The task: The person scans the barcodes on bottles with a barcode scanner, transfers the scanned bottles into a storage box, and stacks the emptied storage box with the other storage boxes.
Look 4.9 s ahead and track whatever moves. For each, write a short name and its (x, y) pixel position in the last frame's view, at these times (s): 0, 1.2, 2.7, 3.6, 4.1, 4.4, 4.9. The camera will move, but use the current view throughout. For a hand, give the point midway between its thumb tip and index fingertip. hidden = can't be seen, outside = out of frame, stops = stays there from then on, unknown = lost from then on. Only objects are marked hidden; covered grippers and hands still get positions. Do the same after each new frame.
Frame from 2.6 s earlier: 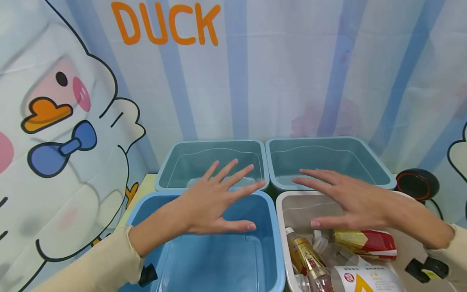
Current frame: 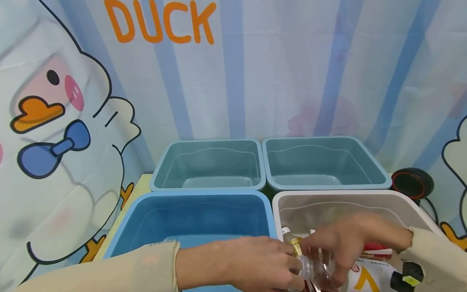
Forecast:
clear bottle with white and yellow label: (350, 273) (359, 221) (424, 148) (435, 155) (427, 162) (422, 168) (419, 174)
left hand: (289, 282) (289, 282) (295, 286) (295, 288) stops
right hand: (311, 264) (318, 200) (404, 121) (413, 131) (406, 137) (400, 142) (396, 153)

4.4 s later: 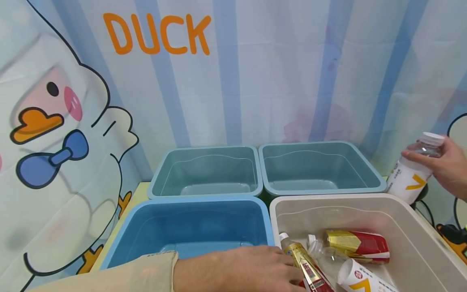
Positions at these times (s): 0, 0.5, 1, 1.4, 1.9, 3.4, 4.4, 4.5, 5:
clear bottle with white and yellow label: (414, 170) (413, 176) (411, 180) (413, 178) (416, 169) (369, 142) (327, 166) stops
right hand: (392, 145) (389, 156) (391, 162) (392, 159) (399, 144) (336, 133) (294, 164) stops

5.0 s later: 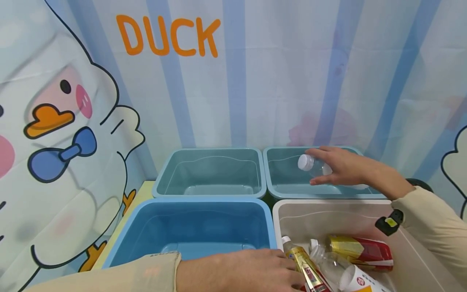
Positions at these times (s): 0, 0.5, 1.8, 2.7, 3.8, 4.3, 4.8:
clear bottle with white and yellow label: (335, 171) (324, 191) stops
clear bottle with white and yellow label: (351, 277) (351, 277) (351, 277) (351, 277) (354, 278) (358, 266) (360, 248)
right hand: (300, 168) (297, 170) (310, 240) (318, 256) (318, 259) (318, 249) (322, 232)

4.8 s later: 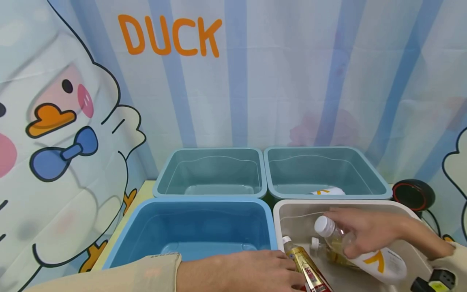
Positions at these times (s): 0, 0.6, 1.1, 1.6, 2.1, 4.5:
clear bottle with white and yellow label: (361, 249) (363, 219) (374, 200) (390, 189) (409, 178) hidden
right hand: (323, 232) (330, 202) (345, 182) (361, 168) (376, 156) unknown

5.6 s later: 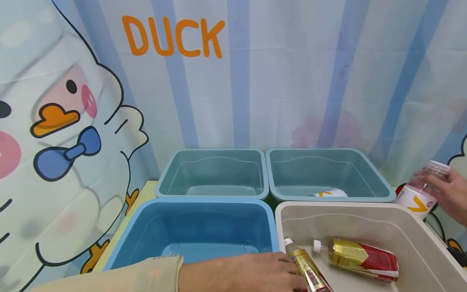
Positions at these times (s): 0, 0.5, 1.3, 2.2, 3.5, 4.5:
clear bottle with white and yellow label: (422, 192) (428, 188) (423, 161) (371, 151) (326, 178) (311, 191)
right hand: (401, 171) (408, 165) (403, 131) (341, 131) (290, 177) (299, 182)

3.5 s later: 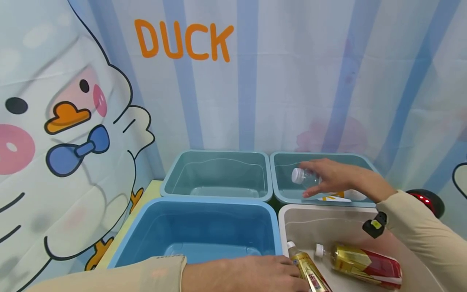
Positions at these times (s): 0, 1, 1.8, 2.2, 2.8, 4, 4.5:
clear bottle with white and yellow label: (330, 183) (315, 195) stops
right hand: (294, 180) (303, 186) (308, 234) (317, 246) (326, 248) (325, 255) (324, 255)

